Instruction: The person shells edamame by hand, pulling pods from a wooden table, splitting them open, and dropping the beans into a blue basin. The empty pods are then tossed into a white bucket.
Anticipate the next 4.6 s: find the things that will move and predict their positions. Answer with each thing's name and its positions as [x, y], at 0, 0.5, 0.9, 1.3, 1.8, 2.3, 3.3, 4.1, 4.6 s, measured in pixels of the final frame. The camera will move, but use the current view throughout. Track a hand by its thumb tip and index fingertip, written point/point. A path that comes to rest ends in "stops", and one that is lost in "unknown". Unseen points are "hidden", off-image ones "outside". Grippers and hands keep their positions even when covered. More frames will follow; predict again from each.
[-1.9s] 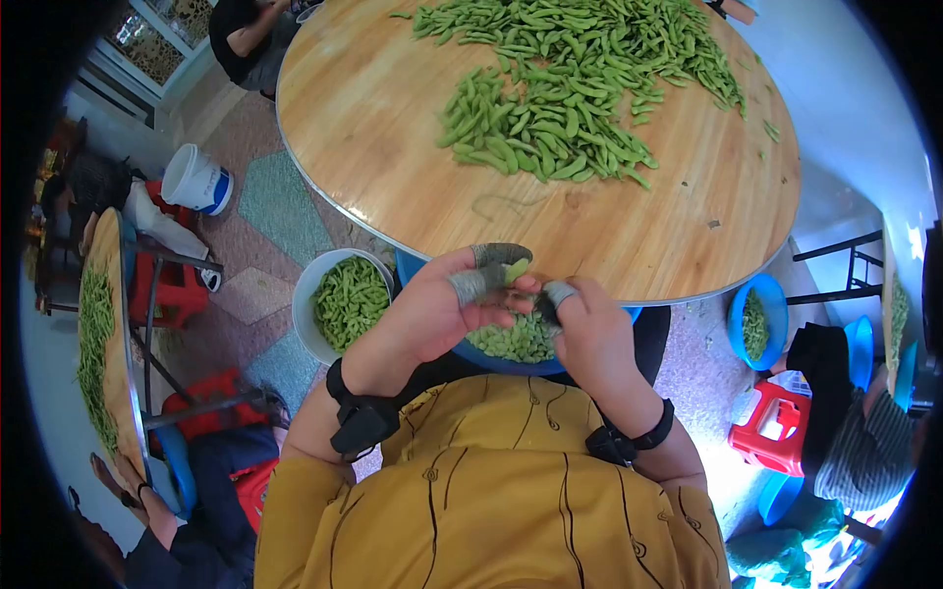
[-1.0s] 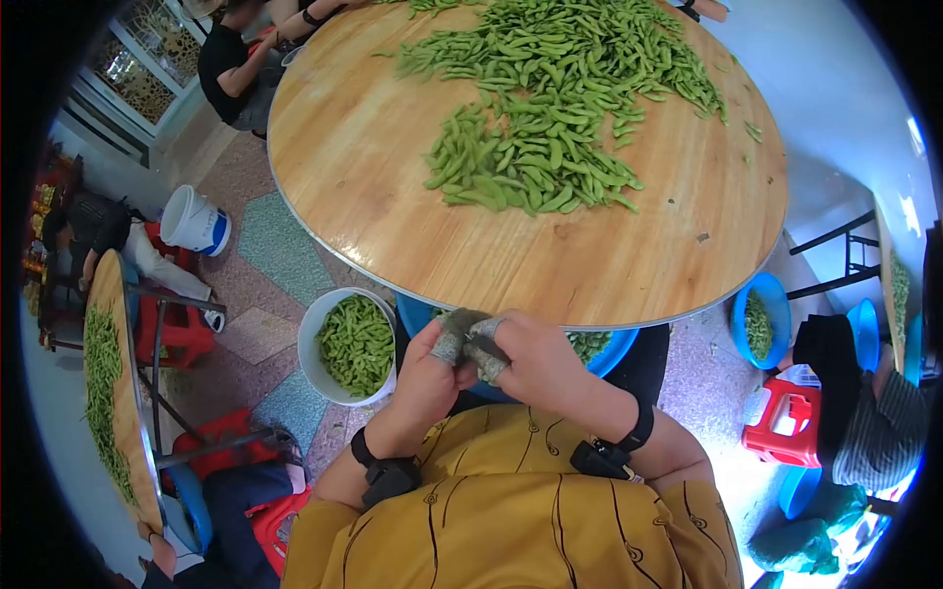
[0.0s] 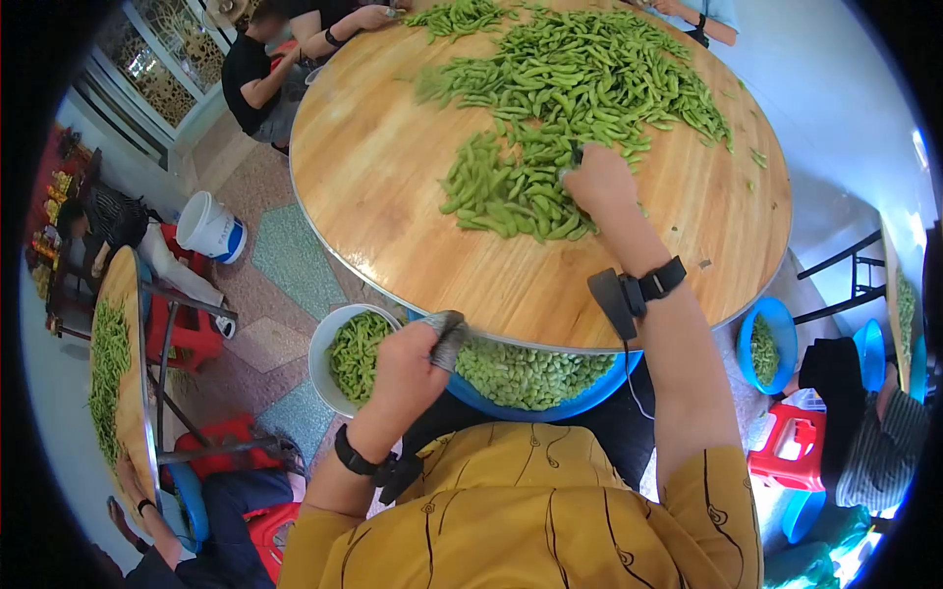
green edamame pod: hidden hidden hidden [556, 331] [535, 336] [533, 374] [531, 384] [528, 398] [529, 374]
left hand: [459, 333]/[458, 324] [519, 321]/[529, 302] [536, 317]/[547, 305] [534, 333]/[554, 342] [528, 361]/[534, 346] [523, 392]/[527, 393] [516, 396]/[521, 408] [519, 390]/[535, 407] [513, 379]/[523, 383]
right hand: [565, 171]/[584, 168] [569, 191]/[569, 186] [575, 182]/[578, 174] [573, 317]/[553, 305] [563, 378]/[548, 344] [558, 399]/[533, 375] [536, 383]/[531, 389] [549, 382]/[545, 376] [541, 385]/[545, 378]

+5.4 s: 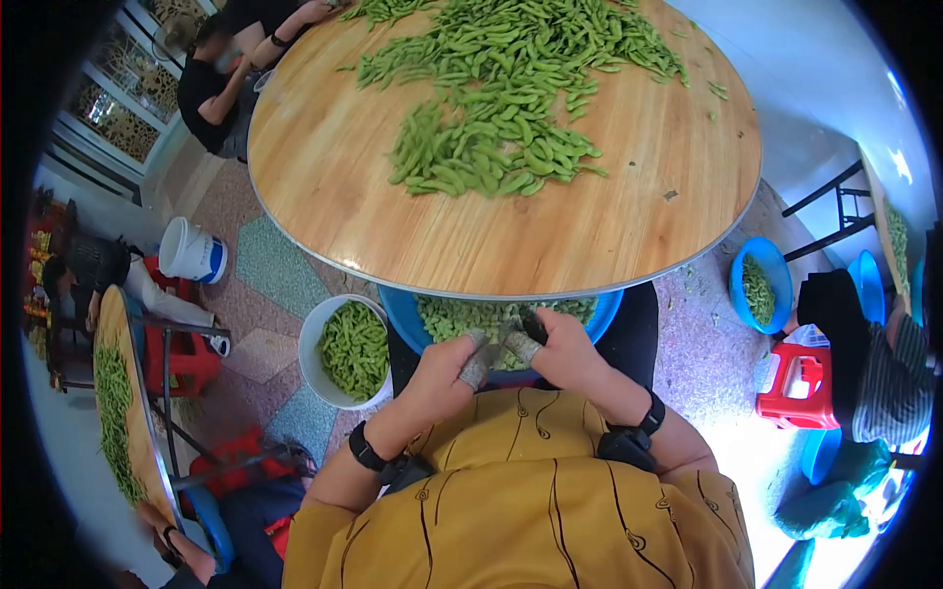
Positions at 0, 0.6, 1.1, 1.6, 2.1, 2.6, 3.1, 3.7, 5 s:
green edamame pod: hidden hidden hidden hidden [484, 292] [486, 303] [489, 327] [502, 327] [490, 344]
left hand: [482, 363]/[483, 354] [479, 345]/[489, 343] [465, 324]/[483, 320] [345, 353]/[329, 348] [475, 318]/[491, 314] [485, 331]/[493, 318] [493, 341]/[486, 335] [489, 352]/[502, 351] [485, 364]/[486, 363]
right hand: [512, 343]/[518, 332] [511, 340]/[519, 332] [485, 380]/[472, 362] [557, 181]/[554, 162] [512, 289]/[503, 262] [517, 339]/[509, 325] [515, 350]/[495, 335] [511, 346]/[529, 326] [503, 344]/[505, 336]

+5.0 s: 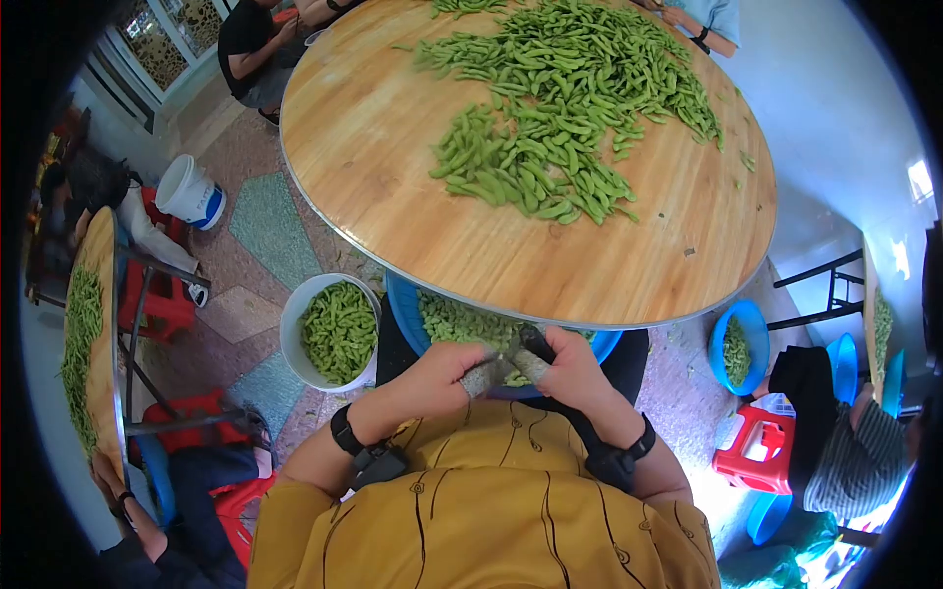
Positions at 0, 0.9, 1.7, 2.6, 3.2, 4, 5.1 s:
green edamame pod: hidden hidden [511, 324] [513, 338] [492, 347] [513, 348] hidden
left hand: [500, 377]/[499, 376] [483, 309]/[482, 290] [486, 351]/[496, 332] [502, 351]/[507, 356] [476, 366]/[481, 364] [503, 364]/[502, 359] [509, 329]/[510, 314]
right hand: [515, 360]/[517, 353] [525, 294]/[518, 269] [532, 351]/[512, 318] [538, 369]/[525, 357] [520, 366]/[533, 352] [525, 351]/[530, 333] [548, 343]/[541, 317]

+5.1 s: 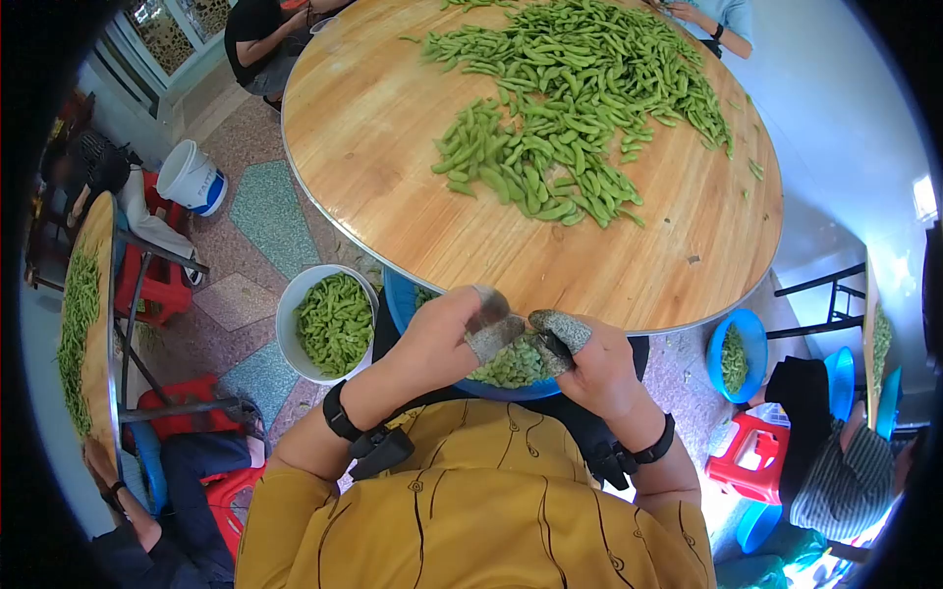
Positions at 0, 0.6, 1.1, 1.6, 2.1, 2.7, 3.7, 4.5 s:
green edamame pod: hidden [520, 320] [517, 341] [508, 330] [519, 342] hidden hidden hidden
green edamame pod: hidden hidden hidden hidden hidden hidden [504, 293] [507, 336]
left hand: [506, 333]/[509, 318] [510, 339]/[517, 337] [499, 352]/[508, 357] [488, 349]/[487, 340] [502, 372]/[506, 368] [343, 342]/[339, 323] [494, 317]/[502, 314] [490, 351]/[494, 343]
right hand: [546, 349]/[540, 323] [540, 361]/[527, 322] [543, 363]/[521, 340] [520, 364]/[508, 347] [531, 358]/[538, 327] [530, 277]/[538, 258] [531, 332]/[511, 296] [526, 355]/[506, 333]

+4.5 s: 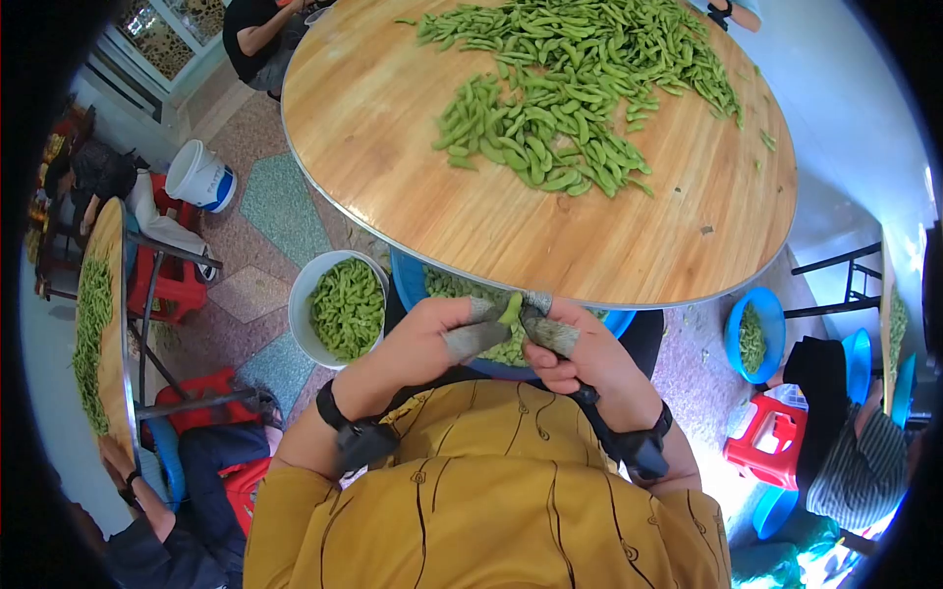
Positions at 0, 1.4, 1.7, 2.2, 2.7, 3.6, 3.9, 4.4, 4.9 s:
green edamame pod: [511, 309] [498, 314] [455, 306] [389, 293] hidden hidden hidden hidden hidden
bunch of edamame pods: hidden hidden hidden [545, 166] [518, 185] [543, 192] stops
green edamame pod: hidden hidden hidden hidden hidden [522, 283] [518, 315] [519, 298] [531, 317]
left hand: [494, 326]/[498, 317] [471, 334]/[469, 337] [507, 364]/[510, 353] [389, 315]/[380, 313] [477, 266]/[474, 257] [507, 314]/[515, 302] [503, 348]/[509, 341] [517, 317]/[504, 303] [504, 332]/[516, 336]
right hand: [531, 328]/[510, 306] [544, 350]/[551, 329] [512, 345]/[522, 343] [546, 244]/[553, 225] [554, 200]/[568, 190] [549, 323]/[529, 284] [537, 345]/[513, 315] [534, 332]/[523, 317] [527, 330]/[537, 297]

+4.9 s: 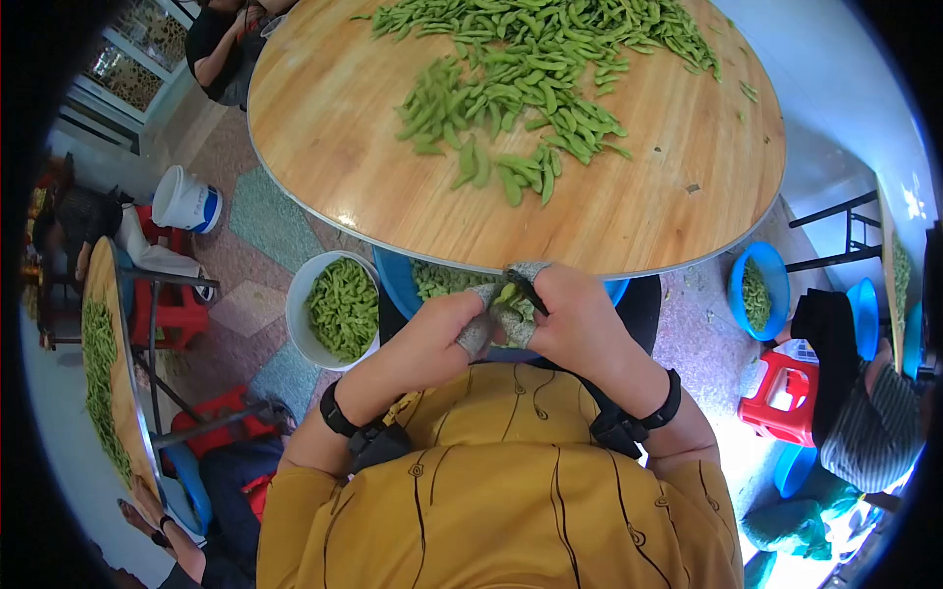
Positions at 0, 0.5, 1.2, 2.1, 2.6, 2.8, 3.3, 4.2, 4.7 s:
green edamame pod: hidden hidden [496, 206] [522, 241] [513, 258] [508, 263] [514, 264] hidden hidden
green edamame pod: hidden hidden hidden hidden hidden hidden hidden [541, 175] [533, 225]
left hand: [485, 318]/[498, 321] [487, 334]/[496, 329] [411, 263]/[413, 232] [509, 263]/[515, 258] [507, 276]/[505, 284] [495, 278]/[487, 268] [502, 277]/[514, 282] [473, 269]/[469, 249] [523, 244]/[533, 235]
right hand: [509, 313]/[515, 278] [514, 316]/[515, 285] [509, 220]/[518, 202] [557, 278]/[525, 238] [540, 291]/[512, 254] [533, 304]/[509, 267] [540, 282]/[522, 258] [548, 188]/[563, 171] [560, 261]/[543, 225]

